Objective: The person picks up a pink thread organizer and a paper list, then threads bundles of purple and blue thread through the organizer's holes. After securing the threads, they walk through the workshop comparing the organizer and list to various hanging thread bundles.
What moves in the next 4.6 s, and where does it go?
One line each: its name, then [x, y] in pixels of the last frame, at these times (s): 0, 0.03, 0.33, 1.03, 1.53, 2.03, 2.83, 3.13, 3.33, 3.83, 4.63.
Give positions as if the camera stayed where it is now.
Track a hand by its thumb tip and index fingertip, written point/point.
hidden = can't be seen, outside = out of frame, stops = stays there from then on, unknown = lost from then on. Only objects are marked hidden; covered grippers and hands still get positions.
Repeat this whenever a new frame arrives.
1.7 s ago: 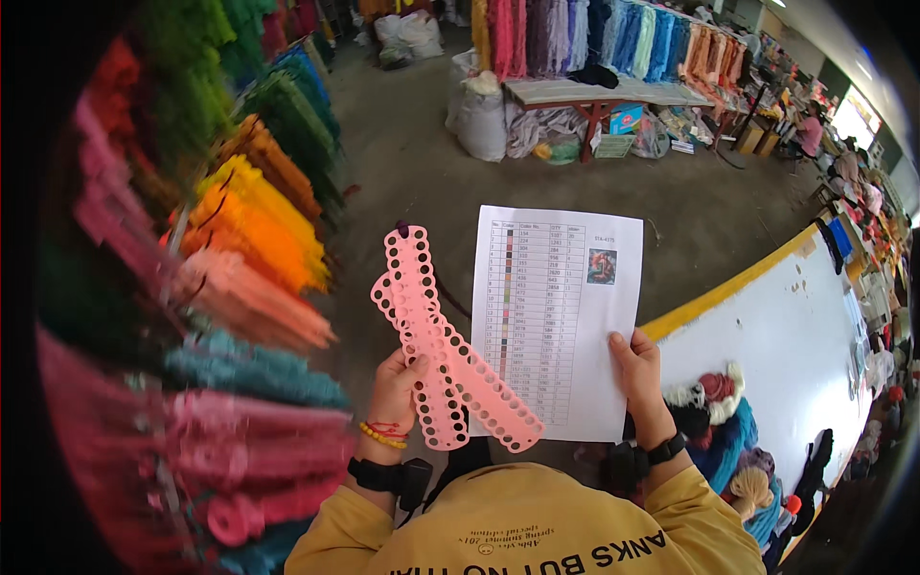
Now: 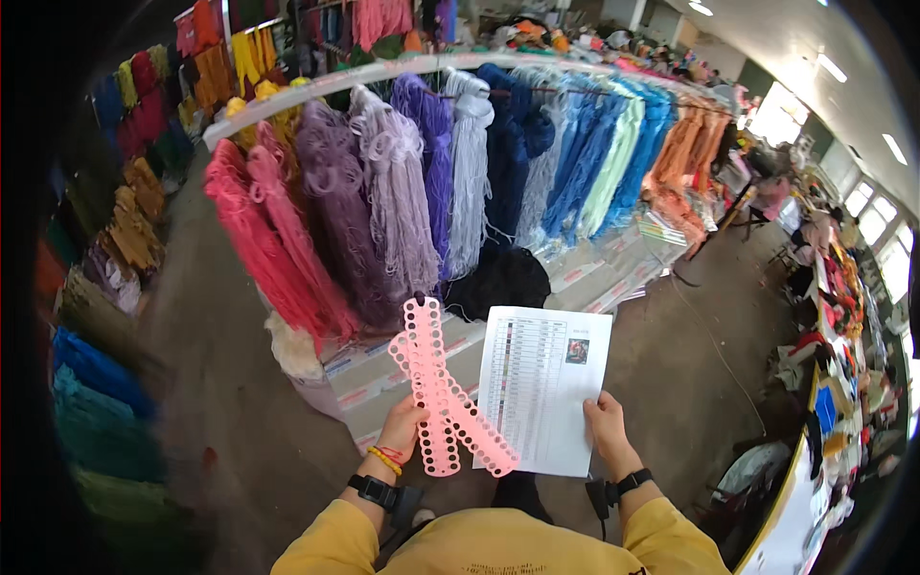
pink thread organizer with purple thread: [431, 387] [434, 379] [467, 350] [464, 348] [474, 345] stops
pink thread organizer: [457, 407] [461, 400] [488, 365] [481, 363] [500, 361] stops
printed paper list: [542, 390] [541, 382] [538, 338] [535, 328] stops
large dark blue thread skein: [529, 137] [529, 137] [529, 137] [529, 137] [529, 137] [539, 122] [529, 215] [525, 226] [520, 244] [523, 228] [535, 234]
left hand: [429, 414]/[438, 395] [433, 409]/[441, 390] [465, 381]/[467, 367] [464, 373]/[461, 368] [427, 373]/[429, 369] [398, 353]/[400, 347] [509, 255]/[478, 232] [500, 276]/[489, 235] [487, 280]/[477, 252] [479, 266]/[476, 249] [493, 271]/[484, 249]
right hand: [587, 403]/[582, 400] [586, 393]/[581, 391] [574, 342]/[573, 342] [558, 279]/[560, 270] [521, 181]/[535, 170] [551, 167]/[551, 161] [547, 265]/[533, 230] [534, 267]/[521, 242] [526, 264]/[513, 241] [543, 249]/[536, 232] [538, 250]/[537, 237]

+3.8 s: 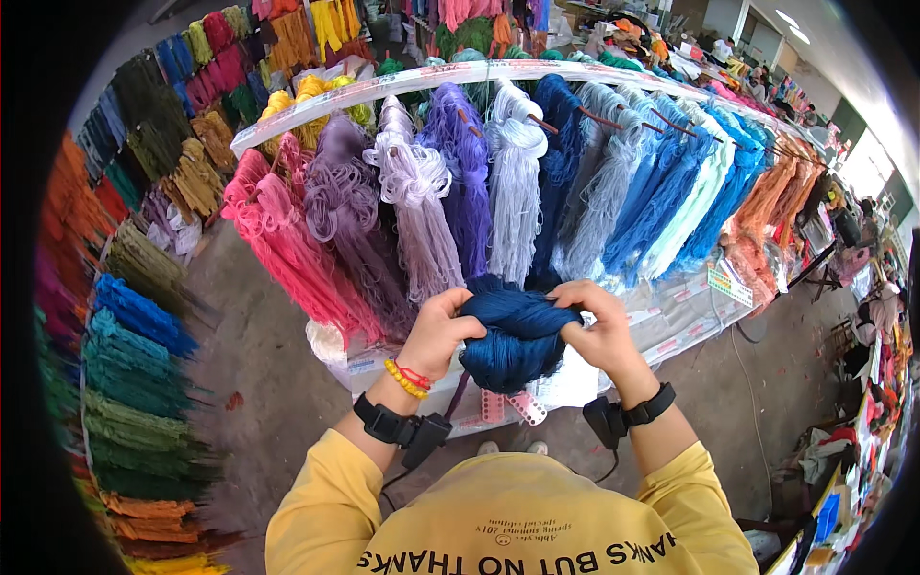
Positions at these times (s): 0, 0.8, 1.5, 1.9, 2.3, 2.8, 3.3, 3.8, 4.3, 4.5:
large dark blue thread skein: [512, 331] [527, 339] [521, 308] [563, 253] [416, 344] [468, 409] [597, 465] [613, 461] [604, 451] [603, 448]
left hand: [487, 330]/[491, 308] [500, 339]/[499, 310] [508, 297]/[522, 267] [443, 364]/[468, 336] [390, 295]/[464, 263] [435, 332]/[441, 277] [579, 416]/[588, 386] [587, 434]/[603, 400] [589, 426]/[594, 400] [588, 419]/[590, 403]
right hand: [565, 322]/[560, 303] [560, 322]/[561, 307] [520, 316]/[518, 275] [634, 204]/[622, 183] [510, 294]/[509, 246] [499, 455]/[481, 433] [580, 424]/[578, 413] [593, 428]/[588, 425] [594, 421]/[590, 424] [598, 426]/[588, 431]

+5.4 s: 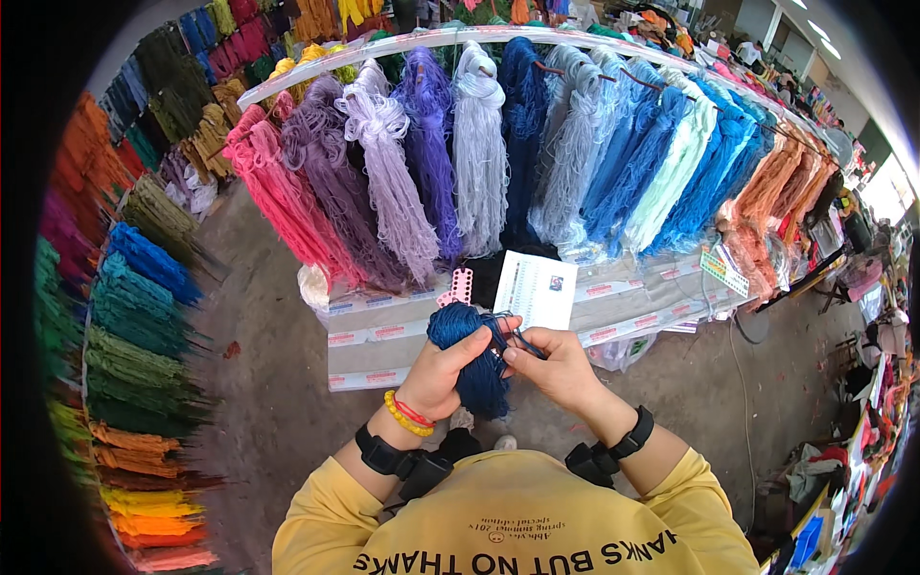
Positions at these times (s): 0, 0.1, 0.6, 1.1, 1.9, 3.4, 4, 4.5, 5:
large dark blue thread skein: [469, 346] [468, 348] [460, 353] [464, 360] [463, 358] [469, 364] [465, 367] [465, 368] [459, 363]
thin dark blue thread bundle: hidden hidden [518, 352] [537, 323] [527, 352] [526, 349] [556, 332] [521, 353] [522, 353]
left hand: [482, 328]/[508, 323] [489, 338]/[508, 323] [492, 358]/[495, 326] [483, 355]/[505, 341] [499, 360]/[499, 337] [487, 353]/[510, 342] [481, 357]/[506, 355] [473, 349]/[505, 341] [490, 354]/[492, 353]
right hand: [505, 353]/[506, 360] [508, 356]/[509, 364] [506, 369]/[506, 373] [554, 339]/[534, 338] [510, 372]/[511, 374] [506, 361]/[497, 362] [564, 338]/[541, 342] [499, 367]/[493, 367] [506, 373]/[501, 372]

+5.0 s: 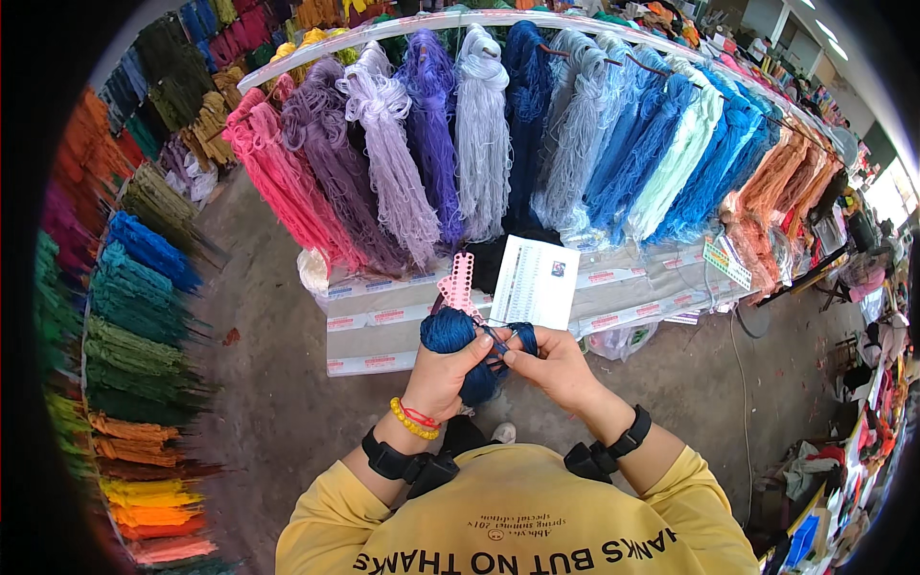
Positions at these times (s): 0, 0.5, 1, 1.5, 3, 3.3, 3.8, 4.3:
large dark blue thread skein: [459, 345] [459, 342] [461, 351] [482, 353] [458, 353] stops
thin dark blue thread bundle: [523, 336] [523, 331] [575, 299] [535, 341] [521, 338] [519, 342] stops
left hand: [490, 337]/[492, 336] [473, 325]/[483, 334] [442, 317]/[493, 318] [486, 333]/[525, 328] [458, 331]/[495, 327] [462, 333]/[498, 327] [483, 347]/[503, 334] [490, 355]/[496, 334]
right hand: [507, 357]/[501, 356] [514, 348]/[509, 351] [604, 300]/[572, 286] [511, 358]/[513, 362] [494, 348]/[488, 356] [494, 355]/[488, 358] [492, 364]/[493, 367] [500, 364]/[501, 368]

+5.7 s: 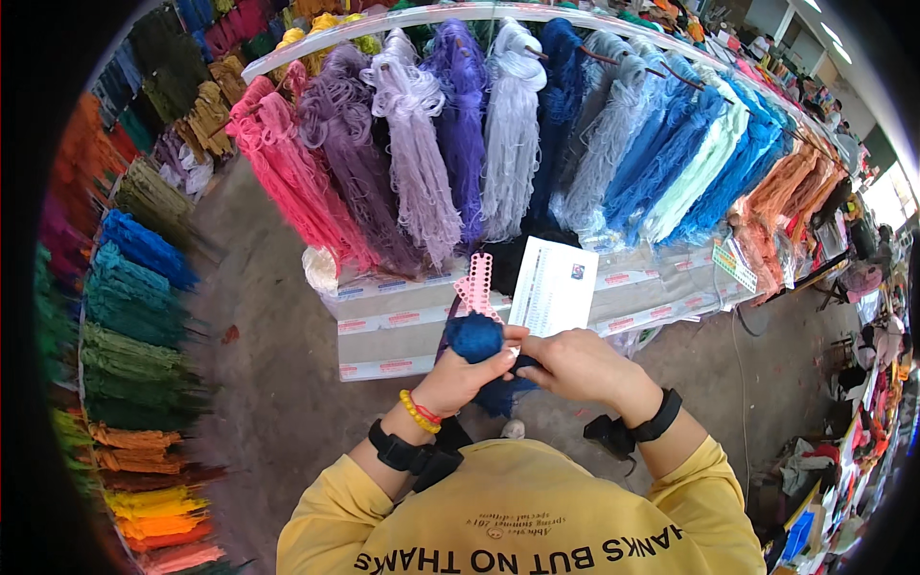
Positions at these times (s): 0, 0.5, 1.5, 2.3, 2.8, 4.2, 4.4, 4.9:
large dark blue thread skein: [474, 342] [401, 308] [286, 327] [389, 310] [393, 308] [395, 321] stops
thin dark blue thread bundle: [523, 367] [450, 317] [677, 360] [585, 331] [590, 335] [529, 355] [530, 346] [516, 350]
left hand: [508, 349]/[514, 343] [421, 309]/[431, 303] [198, 274]/[205, 271] [454, 314]/[455, 316] [467, 310]/[465, 309] [464, 351]/[465, 349] [465, 348]/[466, 347] [469, 346]/[469, 341]
right hand: [533, 370]/[538, 355] [473, 317]/[481, 311] [790, 324]/[780, 329] [572, 332]/[571, 335] [593, 336]/[592, 336] [482, 354]/[491, 352] [486, 344]/[494, 340] [476, 346]/[479, 345]

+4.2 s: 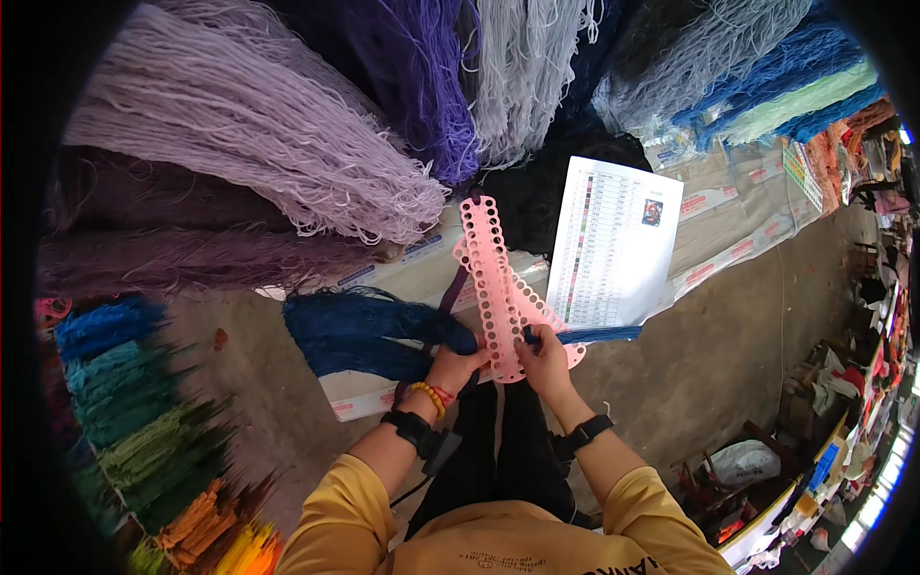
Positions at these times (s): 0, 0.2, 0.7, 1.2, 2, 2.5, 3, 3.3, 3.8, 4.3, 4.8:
pink thread organizer with purple thread: [494, 289] [495, 287] [497, 283] [493, 282] [495, 285] [490, 282] [492, 279] [496, 278] [470, 273] stops
large dark blue thread skein: [377, 333] [376, 335] [378, 337] [376, 339] [381, 336] [372, 334] [376, 336] [381, 332] [377, 330] [376, 329] [355, 343]
thin dark blue thread bundle: [582, 335] [586, 333] [568, 347] [565, 347] [570, 352] [499, 340] [504, 334] [481, 312] [478, 327] [475, 340] [439, 341]
left hand: [490, 352]/[489, 346] [490, 353]/[490, 347] [497, 352]/[494, 339] [498, 350]/[497, 343] [492, 344]/[495, 342] [461, 342]/[460, 335] [478, 339]/[478, 340] [475, 323]/[488, 314] [476, 346]/[474, 335] [447, 348]/[454, 335] [354, 368]/[363, 365]
right hand: [515, 345]/[526, 335] [521, 339]/[530, 329] [507, 350]/[510, 343] [501, 351]/[507, 339] [500, 338]/[505, 339] [513, 330]/[523, 348] [516, 324]/[527, 344] [512, 323]/[521, 342] [491, 353]/[494, 348] [483, 337]/[477, 325] [486, 331]/[479, 318]

